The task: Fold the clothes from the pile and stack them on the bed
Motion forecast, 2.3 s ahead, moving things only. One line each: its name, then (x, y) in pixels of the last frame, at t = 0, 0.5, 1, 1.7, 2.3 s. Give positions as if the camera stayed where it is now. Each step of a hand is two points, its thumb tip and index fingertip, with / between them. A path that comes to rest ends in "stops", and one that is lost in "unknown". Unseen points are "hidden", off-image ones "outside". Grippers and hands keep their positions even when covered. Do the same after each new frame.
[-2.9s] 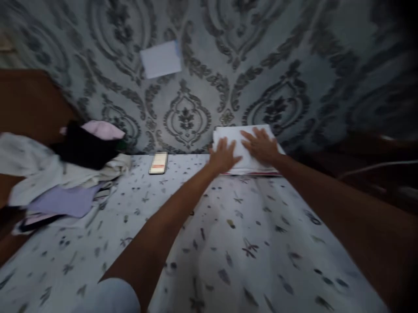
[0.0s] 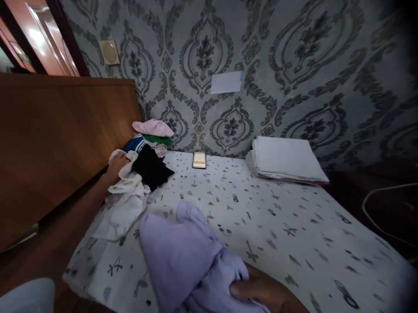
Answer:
lavender Adidas T-shirt: (193, 261) (199, 269) (200, 267) (226, 212) (281, 260)
left hand: (132, 165)/(133, 166) (129, 203)/(142, 186) (156, 206)/(156, 208) (181, 141)/(178, 135) (324, 238)/(311, 203)
right hand: (236, 298)/(205, 272) (233, 287)/(208, 268) (246, 279)/(237, 291) (334, 229)/(312, 212) (318, 252)/(300, 236)

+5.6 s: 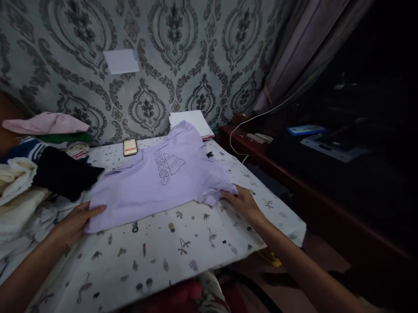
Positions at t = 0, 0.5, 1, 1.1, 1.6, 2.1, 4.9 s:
lavender Adidas T-shirt: (163, 178) (164, 188) (165, 197) (167, 195) (169, 190) (176, 195) (169, 207)
right hand: (220, 189)/(223, 191) (261, 214)/(267, 227) (257, 242)/(252, 249) (253, 221)/(251, 220) (259, 211)/(263, 220) (232, 172)/(231, 175) unknown

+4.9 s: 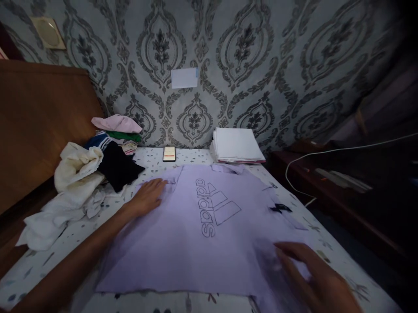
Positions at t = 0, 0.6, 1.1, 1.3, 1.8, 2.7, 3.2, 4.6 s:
lavender Adidas T-shirt: (199, 230) (197, 220) (197, 221) (197, 220) (196, 220) (196, 218) (202, 223) (198, 222)
left hand: (157, 199)/(166, 184) (150, 165)/(151, 164) (155, 165)/(156, 161) (160, 166)/(160, 164) (155, 162)/(154, 162) (164, 173)/(164, 168) (172, 195)/(173, 185) (290, 277)/(297, 260)

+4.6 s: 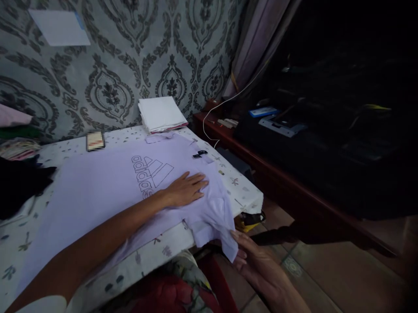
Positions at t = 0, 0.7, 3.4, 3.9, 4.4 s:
lavender Adidas T-shirt: (134, 191) (133, 191) (139, 198) (138, 200) (142, 209)
left hand: (204, 193)/(208, 182) (219, 225)/(223, 205) unknown
right hand: (229, 231)/(230, 235) (230, 195)/(235, 202) (189, 157)/(195, 150) (194, 160)/(194, 155) (188, 140)/(190, 142)

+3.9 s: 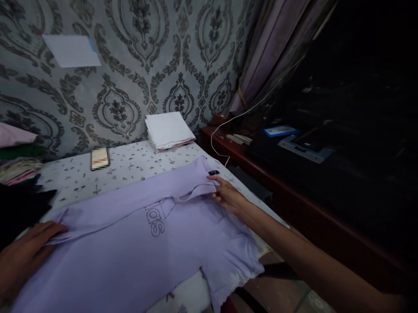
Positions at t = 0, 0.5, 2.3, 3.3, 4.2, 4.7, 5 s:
lavender Adidas T-shirt: (144, 235) (147, 239) (160, 232) (150, 237) (139, 238) (136, 236) (134, 235)
right hand: (207, 187)/(206, 179) (198, 160)/(199, 161) (187, 165)/(186, 164) (82, 204)/(79, 203) (67, 214)/(67, 213) (65, 189)/(63, 180) (67, 182)/(64, 175)

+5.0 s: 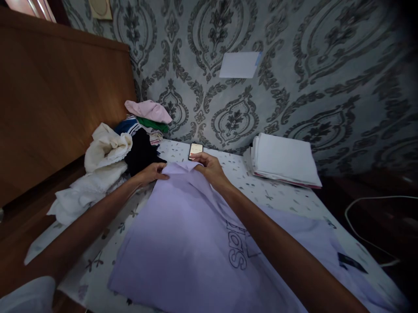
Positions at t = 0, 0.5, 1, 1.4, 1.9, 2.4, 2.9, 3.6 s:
lavender Adidas T-shirt: (219, 248) (220, 245) (224, 255) (224, 262) (224, 263) (225, 268) (219, 269) (219, 267)
left hand: (170, 179)/(167, 174) (168, 177)/(168, 175) (157, 173)/(158, 174) (158, 189)/(157, 189) (160, 201)/(163, 202) (159, 209)/(160, 205) (176, 202)/(178, 198) (178, 194)/(178, 181)
right hand: (192, 165)/(190, 158) (188, 163)/(190, 163) (180, 209)/(174, 205) (188, 211)/(185, 213) (186, 211)/(184, 211) (189, 217)/(185, 217) (249, 213)/(242, 210) (294, 262)/(291, 256)

